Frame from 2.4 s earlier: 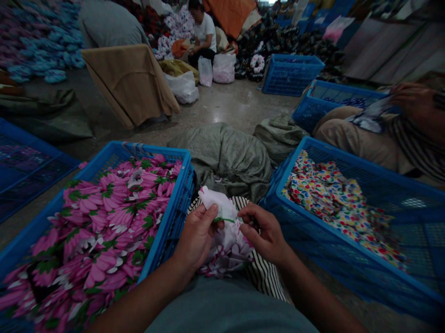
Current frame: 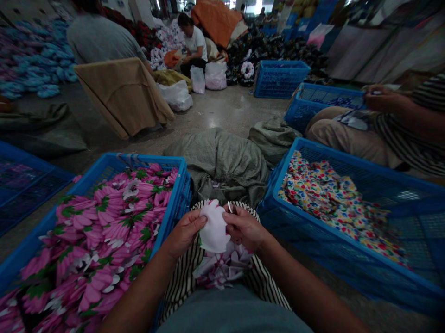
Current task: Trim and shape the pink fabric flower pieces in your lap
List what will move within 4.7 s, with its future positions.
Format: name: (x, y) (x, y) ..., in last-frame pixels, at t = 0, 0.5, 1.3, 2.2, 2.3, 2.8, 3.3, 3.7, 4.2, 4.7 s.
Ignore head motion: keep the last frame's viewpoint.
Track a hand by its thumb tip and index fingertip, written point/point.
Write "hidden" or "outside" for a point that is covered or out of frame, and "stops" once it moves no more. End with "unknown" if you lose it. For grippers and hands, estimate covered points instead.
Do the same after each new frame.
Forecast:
pink and white fabric flower piece: (214, 228) (216, 219) (213, 218) hidden hidden hidden hidden hidden hidden hidden
pink and white fabric flower piece: hidden hidden hidden hidden hidden (234, 240) (231, 232) (225, 232) (222, 229) (220, 234)
small metal thread snips: (232, 209) (231, 210) (231, 210) (241, 226) (257, 215) (256, 216) (256, 217) (248, 212) (241, 217) (233, 221)
left hand: (208, 219)/(215, 217) (209, 209)/(205, 213) (212, 217)/(211, 215) unknown
right hand: (223, 213)/(225, 216) (223, 220)/(226, 227) (221, 210)/(223, 212) (236, 215)/(237, 227) (248, 215)/(251, 226) (259, 244)/(263, 250) (247, 216)/(246, 217) (237, 215)/(239, 221) (235, 220)/(235, 216) (232, 226)/(227, 213)

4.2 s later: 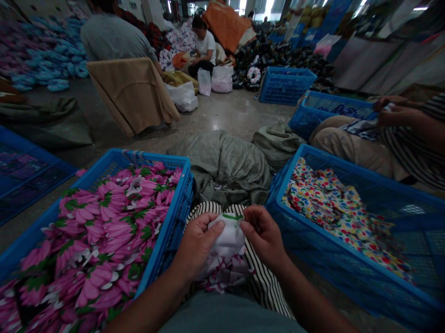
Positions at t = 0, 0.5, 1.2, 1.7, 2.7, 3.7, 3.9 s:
pink and white fabric flower piece: (229, 231) (227, 236) (232, 241) (227, 231) (232, 236) (232, 232) (234, 230)
left hand: (226, 223)/(226, 224) (232, 228)/(231, 231) (231, 226)/(229, 230) (231, 221)/(232, 218) (229, 221)/(224, 215) (229, 217)/(227, 213) (232, 224)/(229, 214)
right hand: (241, 224)/(242, 219) (238, 229)/(233, 216) (246, 226)/(240, 218) (236, 229)/(233, 226) (250, 221)/(243, 215) (243, 226)/(242, 225) (244, 225)/(243, 228)

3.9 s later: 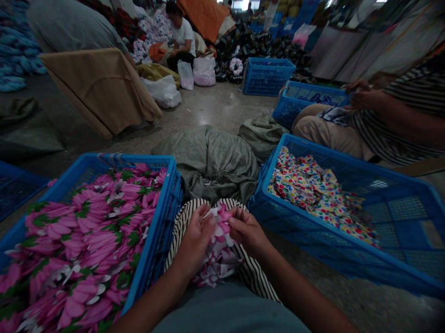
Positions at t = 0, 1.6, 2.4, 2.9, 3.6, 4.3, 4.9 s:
pink and white fabric flower piece: hidden hidden (217, 220) (228, 225) (221, 228) (213, 234) (218, 235)
small metal thread snips: hidden (253, 216) (246, 215) (250, 211) (236, 217) (233, 219) (229, 220)
right hand: (227, 219)/(228, 221) (246, 216)/(246, 225) (238, 215)/(241, 224) (240, 214)/(239, 217) (231, 224)/(230, 209) (239, 206)/(234, 211) (229, 224)/(230, 234)

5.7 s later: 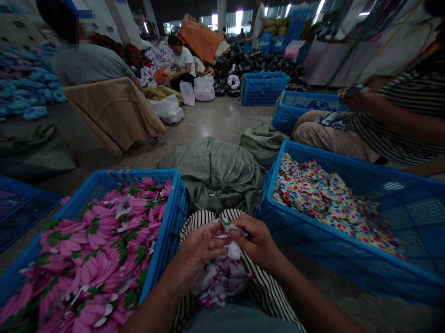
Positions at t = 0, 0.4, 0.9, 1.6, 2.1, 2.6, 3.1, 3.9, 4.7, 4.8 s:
pink and white fabric flower piece: (229, 230) (221, 240) (220, 241) (221, 228) (223, 238) (225, 248) (226, 254) (229, 246) (220, 247) (226, 243)
small metal thread snips: (238, 229) (240, 229) (243, 229) (234, 234) (232, 231) (229, 242) (227, 245) (249, 227) (242, 233) (243, 230)
left hand: (209, 226)/(216, 231) (216, 228)/(218, 224) (214, 224)/(217, 224) (222, 232)/(221, 218) (221, 239)/(224, 232) (221, 247)/(225, 237) (224, 249)/(231, 239) (222, 238)/(217, 230) (216, 227)/(216, 226) (216, 230)/(212, 224)
right hand: (232, 233)/(229, 233) (247, 224)/(237, 226) (245, 232)/(238, 232) (225, 234)/(224, 238) (229, 236)/(228, 234) (228, 250)/(225, 244) (229, 250)/(227, 247) (238, 231)/(239, 233) (230, 237)/(230, 240) (231, 234)/(232, 238)

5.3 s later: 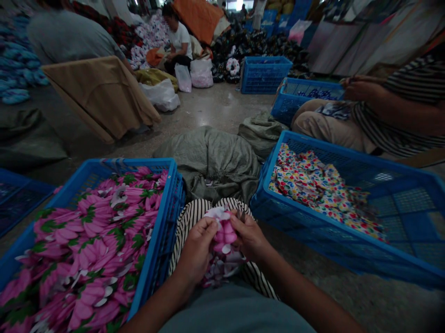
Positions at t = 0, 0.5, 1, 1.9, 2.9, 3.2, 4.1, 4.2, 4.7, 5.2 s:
pink and white fabric flower piece: (222, 230) (219, 220) (213, 223) (105, 210) hidden hidden hidden hidden hidden hidden
pink and white fabric flower piece: hidden hidden hidden hidden (226, 224) (225, 220) (220, 224) (222, 226) (227, 218) (223, 238)
small metal thread snips: (241, 217) (236, 214) (233, 220) (238, 219) (241, 209) (239, 205) hidden hidden hidden hidden
left hand: (219, 222)/(219, 230) (213, 219)/(212, 222) (211, 217)/(214, 215) (115, 211)/(112, 213) (208, 219)/(207, 227) (220, 216)/(220, 216) (216, 218)/(211, 215) (217, 220)/(214, 217) (194, 216)/(195, 218) (215, 221)/(216, 224)
right hand: (230, 217)/(231, 224) (221, 217)/(225, 219) (218, 223)/(223, 221) (235, 214)/(236, 221) (235, 211)/(236, 216) (230, 205)/(232, 208) (233, 208)/(229, 212) (228, 215)/(225, 214) (237, 204)/(241, 208) (228, 213)/(232, 216)

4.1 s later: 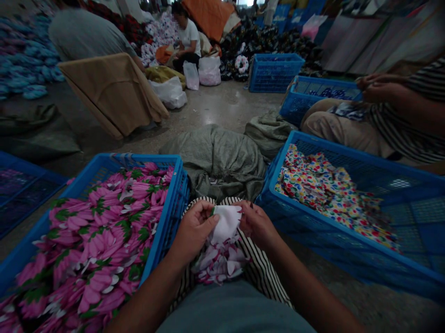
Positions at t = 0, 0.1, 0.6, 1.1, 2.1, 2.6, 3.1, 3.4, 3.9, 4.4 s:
pink and white fabric flower piece: (225, 223) (227, 225) (232, 217) (227, 236) (223, 231) (226, 217) (216, 225) (220, 232) (224, 234) (223, 230)
left hand: (221, 217)/(216, 213) (222, 219)/(219, 215) (199, 213)/(200, 216) (220, 219)/(220, 223) (219, 221)/(218, 228) (209, 211)/(219, 215) (210, 212)/(212, 207) (216, 214)/(218, 210) (221, 215)/(224, 209) (219, 213)/(222, 211)
right hand: (238, 207)/(234, 211) (233, 214)/(230, 213) (243, 203)/(247, 208) (233, 212)/(237, 215) (243, 210)/(236, 204) (229, 230)/(222, 228) (246, 219)/(238, 214) (239, 211)/(231, 207) (238, 207)/(232, 219) (239, 219)/(232, 214)

